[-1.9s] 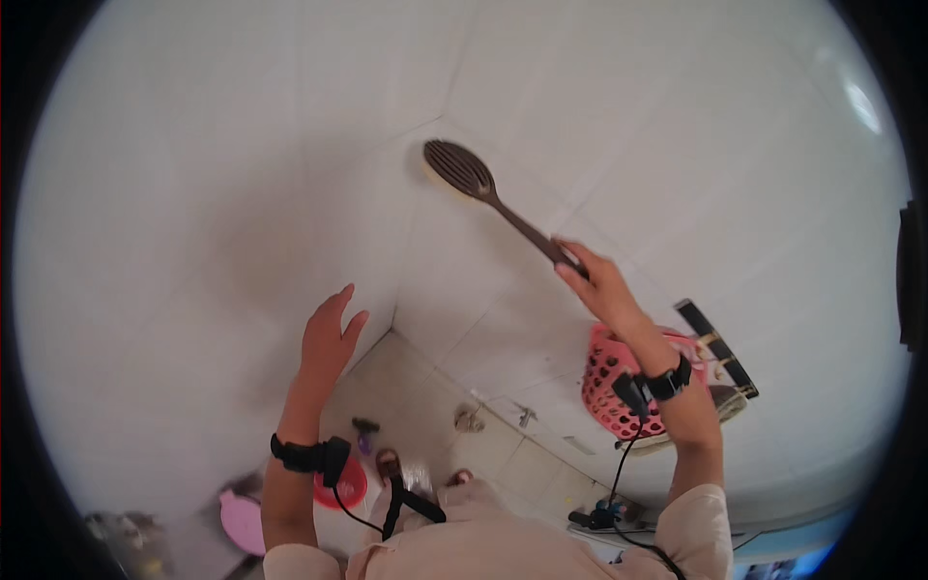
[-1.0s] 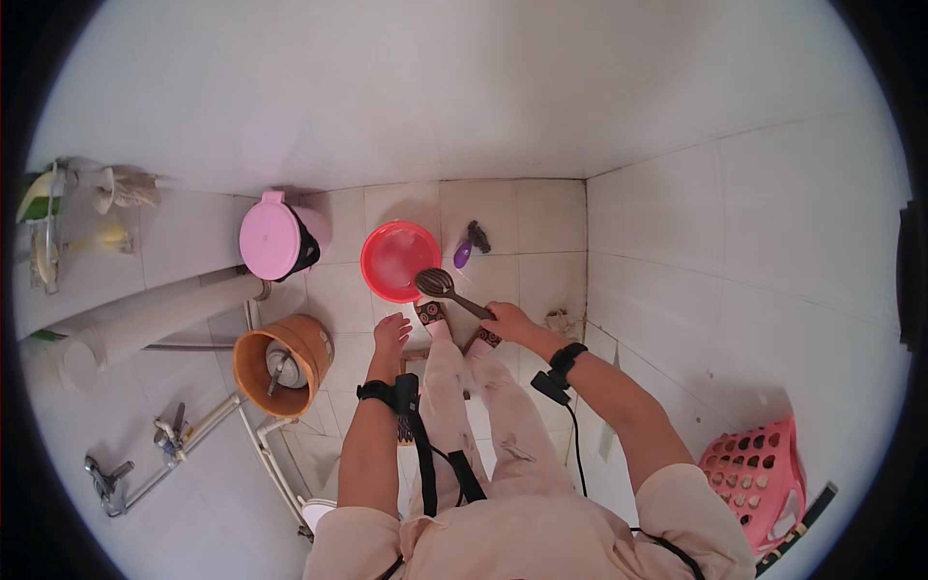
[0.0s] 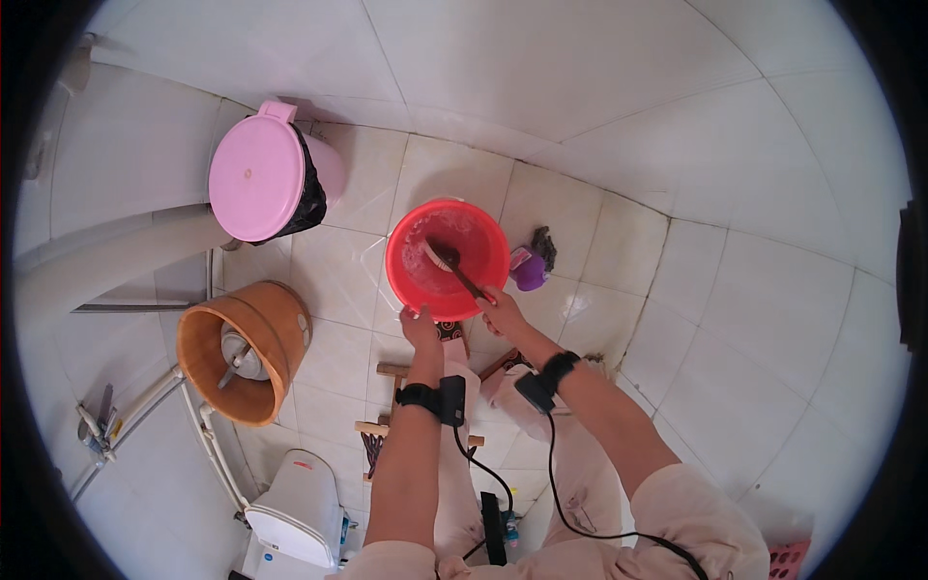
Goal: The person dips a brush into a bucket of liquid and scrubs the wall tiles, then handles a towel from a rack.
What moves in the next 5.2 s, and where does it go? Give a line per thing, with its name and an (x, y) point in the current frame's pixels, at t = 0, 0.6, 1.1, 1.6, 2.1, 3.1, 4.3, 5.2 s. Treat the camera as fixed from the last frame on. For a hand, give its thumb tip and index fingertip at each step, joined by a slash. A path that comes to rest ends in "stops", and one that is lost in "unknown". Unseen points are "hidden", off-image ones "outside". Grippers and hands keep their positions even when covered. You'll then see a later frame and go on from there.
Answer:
long-handled brown scrub brush: (455, 268) (470, 261) (476, 291) (782, 340) hidden hidden hidden hidden
left hand: (425, 302)/(417, 301) (432, 295)/(422, 295) (420, 325)/(405, 320) (424, 293)/(419, 287) (725, 279)/(718, 268) (781, 282)/(770, 279) (832, 315)/(817, 312) (846, 409)/(841, 400)
right hand: (479, 302)/(478, 285) (491, 293)/(486, 273) (514, 329)/(507, 304) (773, 418)/(788, 381) unknown

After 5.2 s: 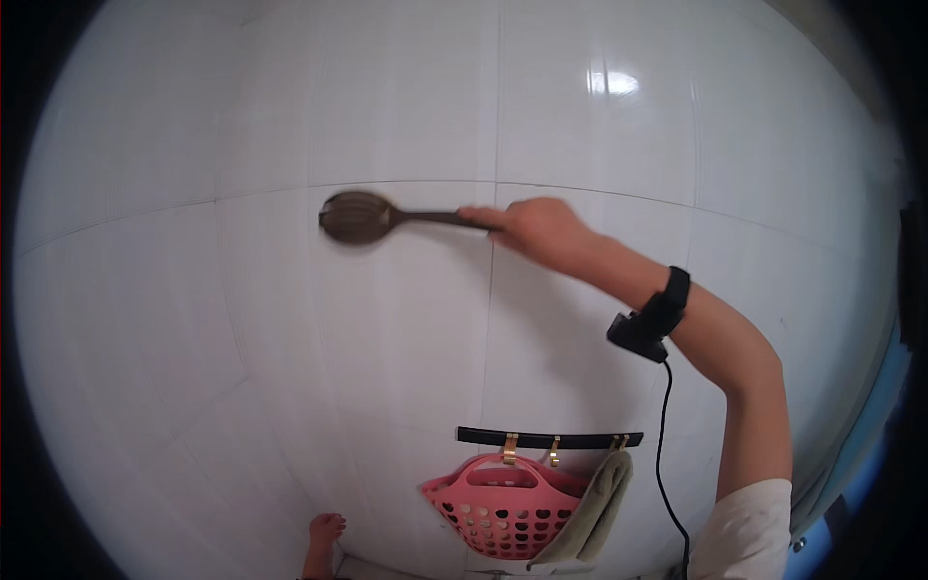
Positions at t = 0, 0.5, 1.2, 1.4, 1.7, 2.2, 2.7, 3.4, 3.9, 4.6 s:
long-handled brown scrub brush: (397, 216) (552, 104) (331, 110) (313, 116) outside (296, 33) (274, 229) (432, 217) (642, 177) (737, 75)
left hand: (336, 517)/(337, 519) (315, 474)/(314, 471) (303, 485)/(303, 483) (288, 481)/(287, 478) (275, 488)/(276, 483) (287, 486)/(288, 485) (292, 482)/(293, 481) (338, 474)/(339, 471) (362, 471)/(364, 468) (444, 467)/(446, 464)
right hand: (515, 224)/(482, 197) (616, 199)/(615, 162) (411, 153)/(394, 122) (399, 140)/(377, 117) (448, 16)/(459, 2) (329, 59)/(327, 40) (347, 234)/(324, 216) (526, 284)/(506, 244) (679, 278)/(684, 245) (761, 139)/(768, 117)

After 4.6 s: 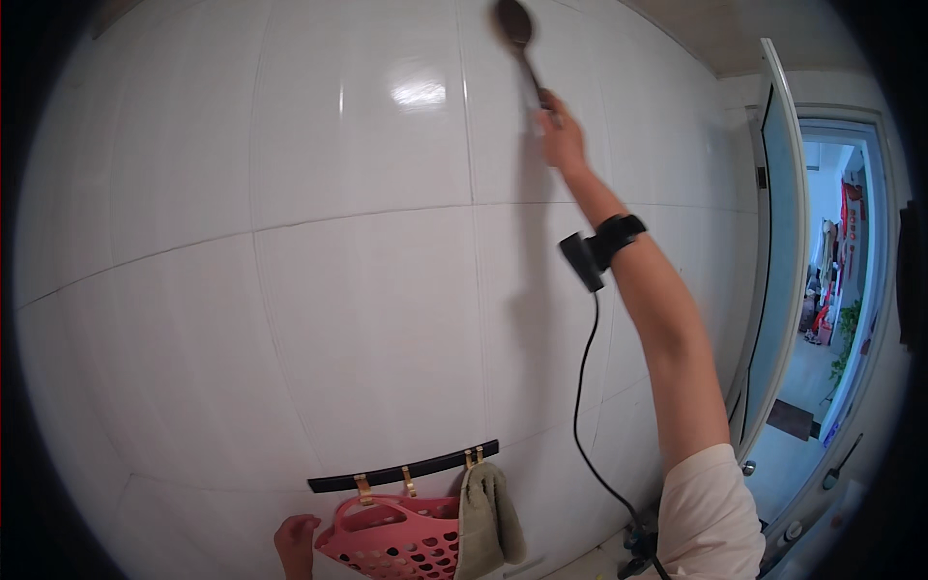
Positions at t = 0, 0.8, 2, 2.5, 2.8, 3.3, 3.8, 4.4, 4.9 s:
long-handled brown scrub brush: (521, 54) (607, 57) outside outside (280, 75) (284, 218) (347, 406) (447, 405) (484, 347)
left hand: (315, 521)/(317, 517) (283, 522)/(285, 516) (232, 520)/(233, 516) (197, 540)/(199, 535) (193, 547)/(196, 544) (214, 555)/(217, 551) (272, 546)/(274, 542) (360, 527)/(363, 521) (369, 528)/(372, 522)
right hand: (552, 112)/(560, 88) (609, 75)/(607, 74) (310, 6)/outside (400, 35)/(408, 18) (331, 148)/(331, 112) (369, 298)/(342, 261) (452, 408)/(410, 395) (536, 402)/(507, 391) (563, 377)/(548, 358)

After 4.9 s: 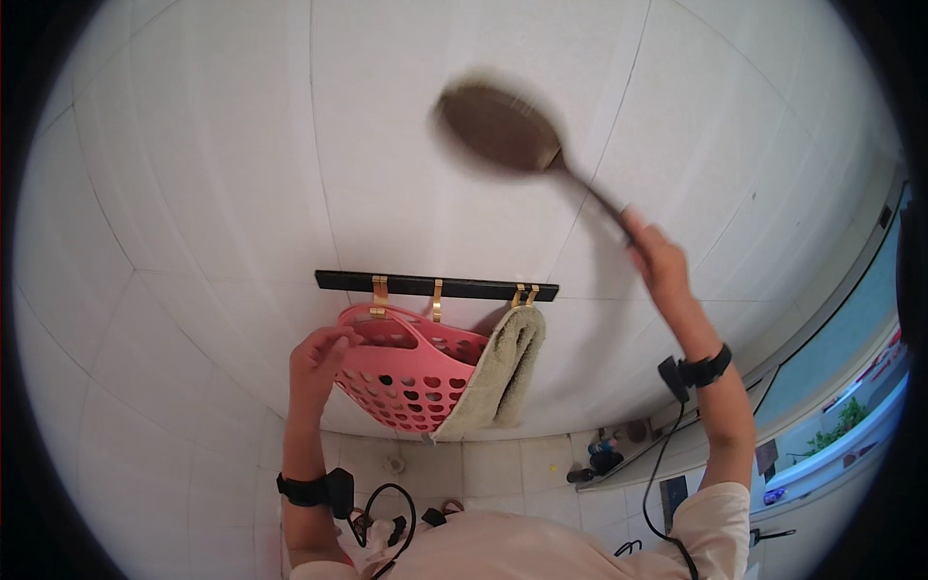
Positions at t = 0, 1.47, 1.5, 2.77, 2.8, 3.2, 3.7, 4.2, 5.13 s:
long-handled brown scrub brush: (561, 164) (557, 251) (534, 244) (196, 173) (190, 157) (242, 304) (248, 263) (320, 256) (228, 254)
left hand: (342, 341)/(349, 334) (432, 343)/(439, 333) (445, 340)/(451, 328) (178, 236)/(176, 257) (176, 228)/(174, 251) (215, 321)/(203, 324) (217, 284)/(203, 291) (266, 270)/(245, 269) (198, 283)/(180, 291)
right hand: (637, 247)/(633, 213) (630, 303)/(618, 277) (615, 298)/(600, 270) (482, 353)/(480, 305) (479, 358)/(477, 310) (477, 419)/(481, 381) (463, 416)/(466, 383) (441, 404)/(441, 370) (544, 382)/(545, 352)

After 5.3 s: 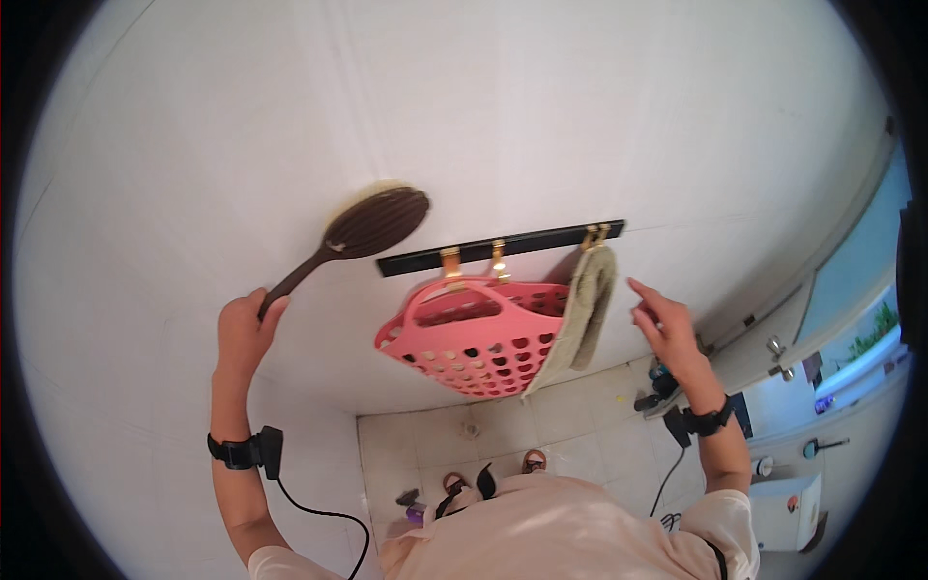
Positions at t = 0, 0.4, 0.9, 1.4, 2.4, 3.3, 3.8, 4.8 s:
long-handled brown scrub brush: (322, 254) (557, 204) (552, 212) (499, 179) (538, 144) (185, 181) (173, 177) (213, 334)
left hand: (286, 299)/(263, 314) (499, 231)/(462, 240) (497, 238)/(462, 246) (463, 219)/(423, 241) (462, 186)/(421, 202) (195, 245)/(207, 281) (178, 251)/(189, 274) (236, 357)/(259, 368)
right hand: (633, 314)/(630, 282) (625, 307)/(620, 275) (677, 302)/(675, 277) (681, 291)/(678, 267) (645, 274)/(639, 250) (526, 323)/(515, 289) (444, 341)/(423, 308) (352, 377)/(336, 354)

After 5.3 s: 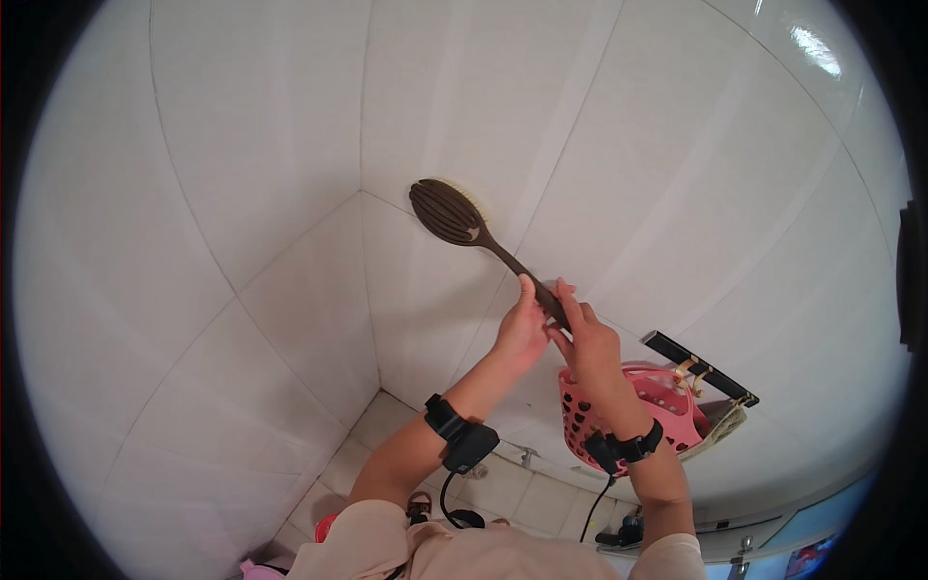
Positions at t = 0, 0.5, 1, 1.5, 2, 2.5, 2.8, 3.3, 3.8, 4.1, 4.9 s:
long-handled brown scrub brush: (489, 242) (543, 242) (607, 169) (463, 258) (538, 324) (638, 323) (853, 242) (823, 334) (800, 358) (828, 402) (865, 382)
left hand: (522, 278)/(564, 287) (563, 313)/(579, 322) (346, 342)/(358, 344) (328, 360)/(341, 361) (348, 347)/(361, 349) (355, 334)/(368, 336) (370, 330)/(382, 333) (486, 327)/(495, 326) (735, 399)/(730, 397) (759, 432)/(758, 432) (735, 551)/(743, 546)
right hand: (556, 331)/(565, 283) (601, 331)/(595, 295) (639, 287)/(644, 265) (530, 322)/(545, 320) (619, 363)/(633, 359) (711, 366)/(726, 365) (836, 331)/(823, 349) (812, 404)/(805, 415) (801, 418)/(799, 422) (817, 427)/(808, 435) (843, 429)/(834, 439)

